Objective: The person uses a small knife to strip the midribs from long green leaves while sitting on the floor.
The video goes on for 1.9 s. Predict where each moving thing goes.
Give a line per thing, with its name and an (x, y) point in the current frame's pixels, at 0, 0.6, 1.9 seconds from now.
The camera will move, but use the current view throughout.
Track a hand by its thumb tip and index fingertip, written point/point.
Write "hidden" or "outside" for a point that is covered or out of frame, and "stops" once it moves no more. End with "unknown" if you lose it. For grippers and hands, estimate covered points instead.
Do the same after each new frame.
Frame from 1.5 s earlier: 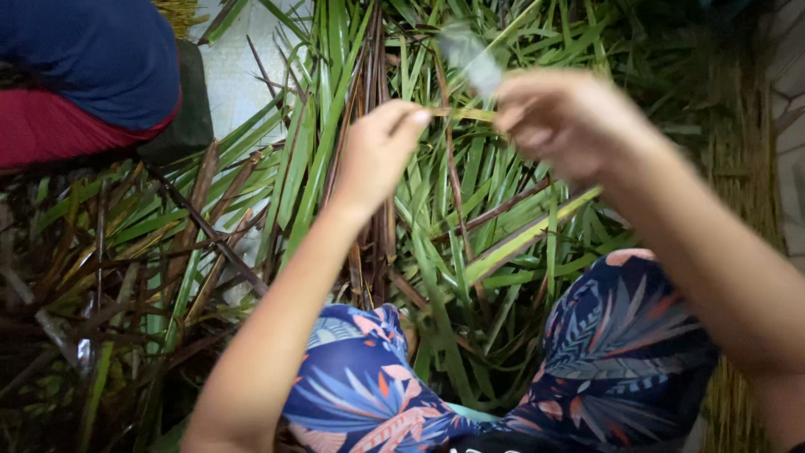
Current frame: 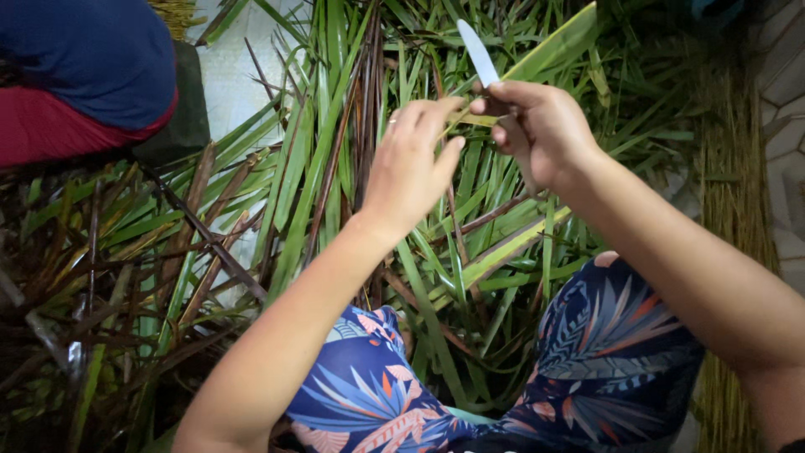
small silver knife: (489, 79) (465, 92) (461, 112)
long green leaf with midrib: (522, 73) (474, 56) (463, 90)
left hand: (459, 140)/(458, 100) (442, 120)/(451, 115) (436, 142)/(447, 145)
right hand: (495, 88)/(479, 89) (478, 113)/(454, 73) (475, 118)/(455, 105)

